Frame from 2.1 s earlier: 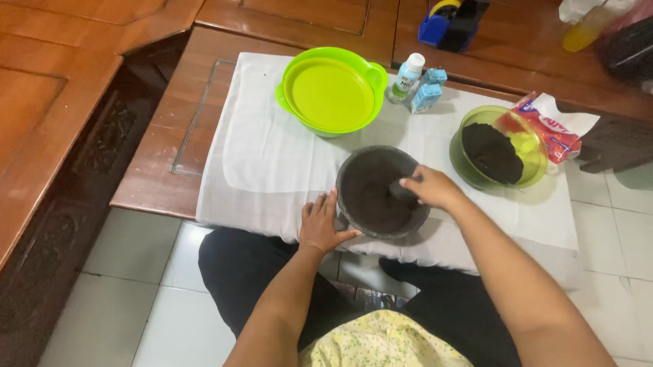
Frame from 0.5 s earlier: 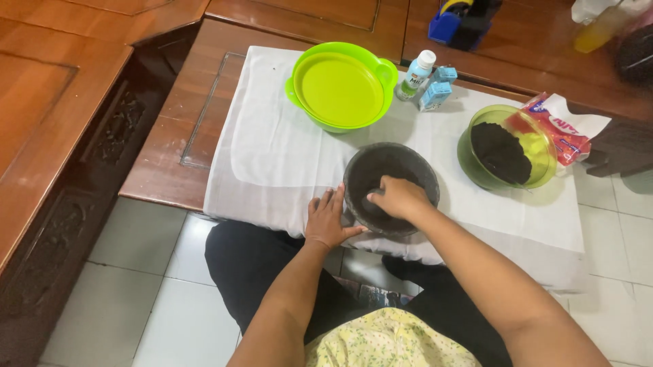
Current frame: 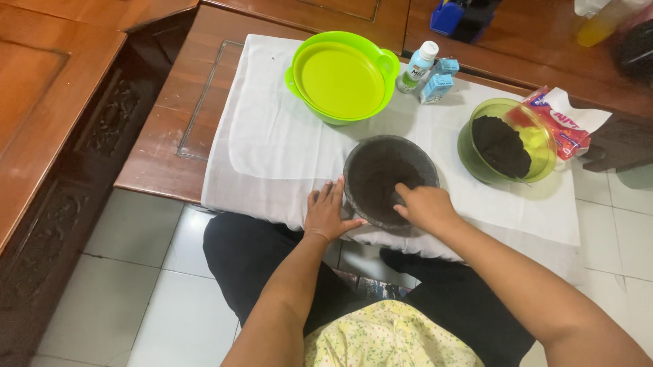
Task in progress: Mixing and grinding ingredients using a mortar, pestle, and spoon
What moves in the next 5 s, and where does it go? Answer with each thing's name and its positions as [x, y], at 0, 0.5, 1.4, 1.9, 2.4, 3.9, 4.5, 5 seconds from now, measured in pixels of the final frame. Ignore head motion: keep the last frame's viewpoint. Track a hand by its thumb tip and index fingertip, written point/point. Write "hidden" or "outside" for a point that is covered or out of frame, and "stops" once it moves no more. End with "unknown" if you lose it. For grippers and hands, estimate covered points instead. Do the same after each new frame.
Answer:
dark gray stone pestle: [401, 202] [411, 202] [421, 171] [390, 183] [410, 170] [404, 182] [389, 193] [370, 195]
right hand: [402, 208]/[402, 191] [414, 199]/[420, 197] [423, 165]/[432, 166] [390, 184]/[402, 179] [412, 167]/[421, 164] [405, 181]/[415, 175] [388, 198]/[398, 188] [369, 195]/[378, 189]

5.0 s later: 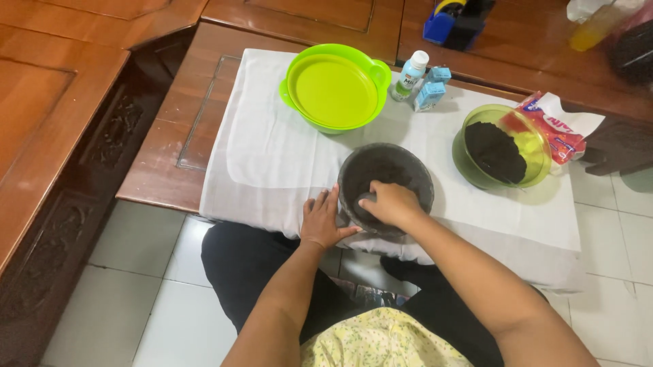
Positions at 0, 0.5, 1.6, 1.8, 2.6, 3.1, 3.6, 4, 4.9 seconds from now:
dark gray stone pestle: [366, 203] [406, 193] [420, 179] [399, 198] [396, 183] [389, 196] [390, 195] [390, 174] [397, 173]
right hand: [365, 204]/[375, 197] [408, 193]/[417, 186] [420, 172]/[427, 174] [399, 195]/[406, 193] [393, 180]/[401, 179] [388, 200]/[398, 190] [391, 194]/[400, 189] [386, 168]/[395, 166] [399, 167]/[408, 167]

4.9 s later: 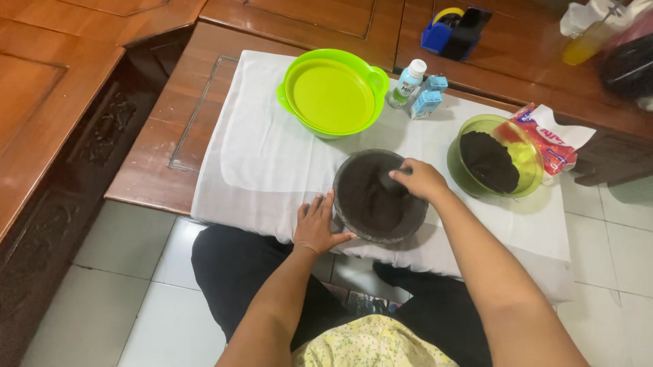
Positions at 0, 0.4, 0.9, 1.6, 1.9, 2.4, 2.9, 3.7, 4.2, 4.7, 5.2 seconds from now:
dark gray stone pestle: [393, 179] [398, 213] [380, 204] [385, 194] [389, 212] [375, 188] [383, 186] [363, 184] [364, 184] [365, 187] [368, 196]
right hand: [395, 174]/[404, 174] [396, 218]/[405, 205] [380, 206]/[390, 198] [384, 188]/[389, 185] [383, 212]/[396, 203] [376, 189]/[383, 177] [384, 185]/[392, 180] [363, 187]/[374, 177] [364, 184]/[375, 180] [366, 187]/[375, 182] [372, 194]/[381, 190]

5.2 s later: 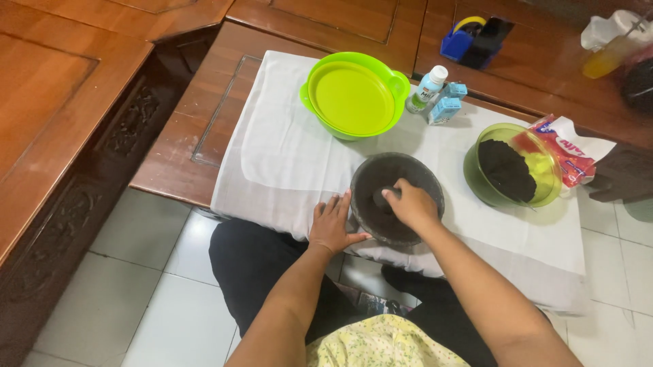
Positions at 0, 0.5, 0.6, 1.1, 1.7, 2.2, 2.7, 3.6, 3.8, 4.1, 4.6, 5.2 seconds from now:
dark gray stone pestle: [385, 197] [371, 197] [368, 198] [388, 215] [405, 201] [396, 195] [384, 177] [376, 200] [376, 211] [379, 213] [420, 196] [390, 211]
right hand: [388, 194]/[397, 192] [375, 185]/[382, 191] [370, 191]/[380, 190] [388, 220]/[395, 204] [413, 196]/[413, 200] [404, 190]/[406, 193] [389, 177]/[397, 174] [378, 198]/[387, 193] [377, 212]/[385, 204] [381, 209]/[388, 204] [425, 196]/[431, 191] [389, 214]/[400, 205]

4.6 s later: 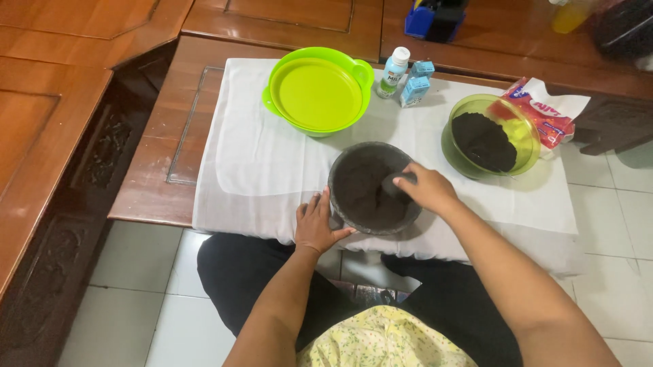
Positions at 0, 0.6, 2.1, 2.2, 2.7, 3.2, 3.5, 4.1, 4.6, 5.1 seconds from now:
dark gray stone pestle: [396, 183] [369, 203] [378, 182] [376, 188] [360, 174] [374, 161] [370, 161] [367, 159] [354, 169] [351, 188]
right hand: [399, 182]/[407, 176] [368, 206]/[378, 196] [375, 177]/[386, 171] [377, 188]/[387, 180] [359, 174]/[370, 166] [371, 157]/[381, 154] [369, 159]/[377, 155] [366, 154]/[378, 152] [354, 164]/[364, 161] [350, 190]/[360, 180]

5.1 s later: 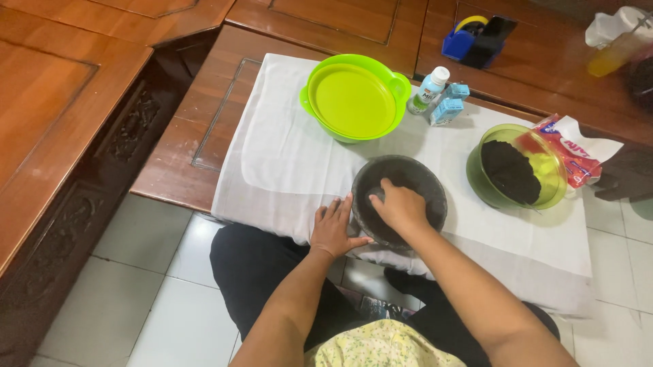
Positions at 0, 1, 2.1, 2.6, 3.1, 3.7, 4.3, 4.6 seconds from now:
dark gray stone pestle: [375, 197] [403, 203] [376, 181] [369, 197] [369, 198] [377, 208] [416, 206] [407, 216]
right hand: [375, 199]/[386, 191] [405, 196]/[411, 201] [378, 179]/[389, 175] [370, 197]/[381, 191] [371, 192]/[381, 187] [380, 201]/[390, 198] [421, 206]/[429, 200] [412, 212]/[422, 213]

